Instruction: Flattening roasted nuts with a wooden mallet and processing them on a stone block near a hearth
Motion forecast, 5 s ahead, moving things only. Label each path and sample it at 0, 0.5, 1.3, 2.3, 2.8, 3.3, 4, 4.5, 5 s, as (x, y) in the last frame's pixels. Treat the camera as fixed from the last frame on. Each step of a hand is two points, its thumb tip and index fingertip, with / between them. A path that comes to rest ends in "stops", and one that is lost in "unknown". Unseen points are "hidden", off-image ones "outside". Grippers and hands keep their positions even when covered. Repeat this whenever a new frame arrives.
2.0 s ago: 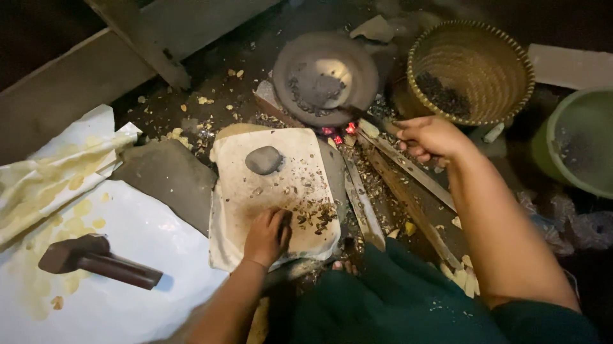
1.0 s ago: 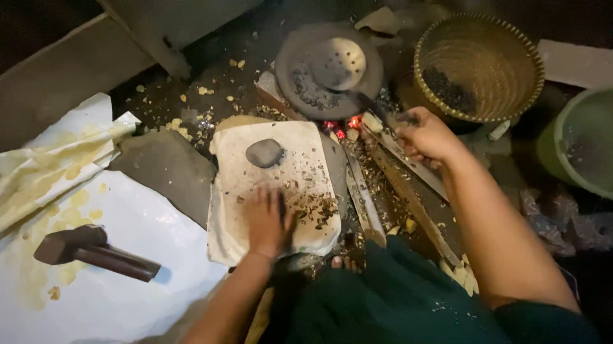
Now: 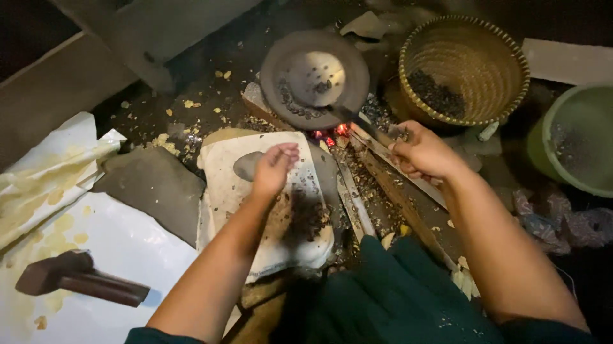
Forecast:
perforated metal ladle: (337, 108) (336, 109) (301, 173) (334, 97) stops
round grey stone: (248, 166) (248, 166) hidden (282, 175) (275, 218) (285, 209) (269, 206) (266, 199) (260, 202)
left hand: (287, 152)/(294, 144) (268, 191)/(264, 193) (291, 206)/(239, 186) (275, 222)/(269, 220) (262, 226)/(259, 217) (270, 226)/(257, 215) (253, 220)/(252, 215) (260, 215)/(257, 213) (252, 228)/(252, 219)
right hand: (396, 148)/(393, 131) (400, 147)/(399, 131) (413, 231)/(395, 213) (280, 175)/(278, 162) (279, 232)/(269, 208) (289, 221)/(286, 198) (274, 221)/(270, 201) (269, 211)/(265, 191) (263, 212)/(259, 190)

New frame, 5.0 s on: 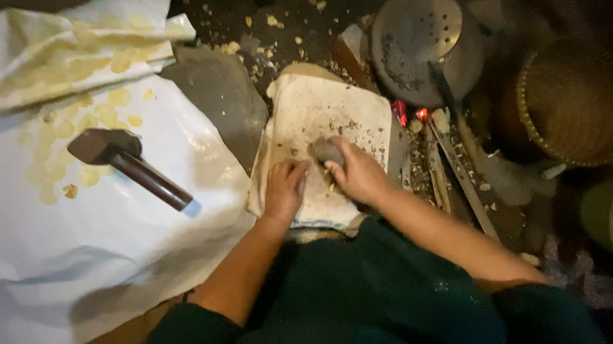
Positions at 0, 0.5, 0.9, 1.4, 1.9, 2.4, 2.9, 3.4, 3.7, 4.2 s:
round grey stone: (327, 153) (332, 156) (325, 153) (322, 153) (331, 133) (339, 142) stops
handful of yellow nut kernels: hidden hidden hidden hidden (322, 178) (322, 178) (322, 178) (317, 168) (312, 169) (302, 171)
left hand: (303, 176)/(307, 166) (320, 167)/(313, 162) (297, 174)/(294, 163) (302, 168)/(295, 153) (303, 177)/(295, 151) (307, 166)/(307, 163) (308, 151)/(316, 139) (312, 173)/(311, 166) (324, 173)/(330, 169) (301, 152)/(310, 158)
right hand: (331, 165)/(333, 141) (335, 168)/(336, 148) (328, 166)/(329, 142) (325, 168)/(324, 143) (332, 147)/(333, 120) (348, 155)/(346, 145) (395, 100)/(394, 103) (326, 193)/(329, 185) (356, 174)/(354, 167) (341, 168)/(342, 167)

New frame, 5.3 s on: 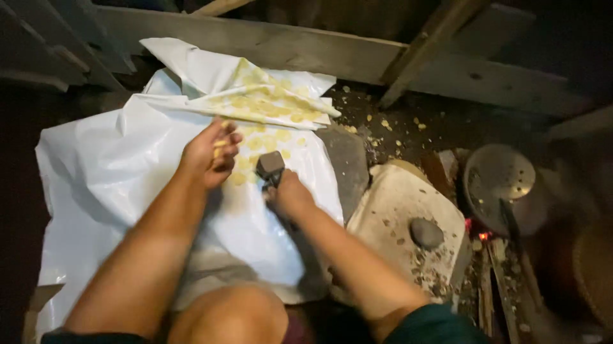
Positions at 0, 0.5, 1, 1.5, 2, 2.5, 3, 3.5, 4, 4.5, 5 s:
dark brown mallet: (271, 172) (323, 161) (309, 153) (310, 135) (301, 164) (294, 162) (299, 153) (290, 175) (285, 168) (290, 185) (290, 185)
handful of yellow nut kernels: (220, 145) (299, 159) hidden hidden hidden hidden hidden hidden hidden hidden hidden
left hand: (218, 117)/(233, 126) (294, 159)/(297, 155) (264, 160)/(268, 152) (270, 165)/(277, 160) (247, 169)/(238, 151) (226, 169)/(222, 163) (270, 184)/(268, 178) (249, 177)/(237, 160) (257, 182)/(243, 158) (250, 191)/(240, 164) (359, 209)/(376, 201)
right hand: (272, 189)/(283, 183) (321, 175)/(335, 176) (304, 166)/(320, 166) (306, 148)/(321, 148) (299, 179)/(315, 173) (292, 174)/(308, 172) (295, 171)/(311, 170) (290, 188)/(308, 181) (285, 185)/(302, 181) (335, 214)/(342, 202) (512, 257)/(511, 259)

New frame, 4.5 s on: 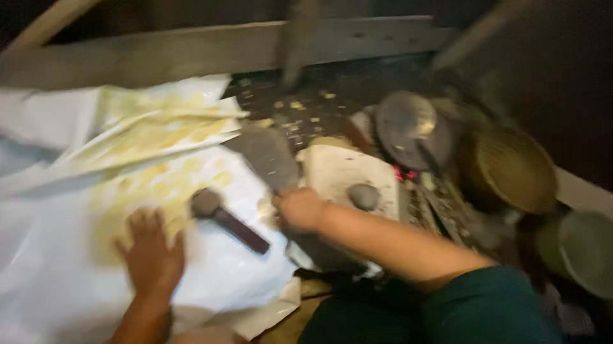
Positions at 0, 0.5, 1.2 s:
perforated metal ladle: (423, 148) (419, 147) (431, 160)
left hand: (181, 236)/(156, 212) (300, 211)/(312, 196) (358, 225)/(350, 201)
right hand: (281, 220)/(283, 204) (441, 188)/(441, 188) (454, 197)/(451, 189)

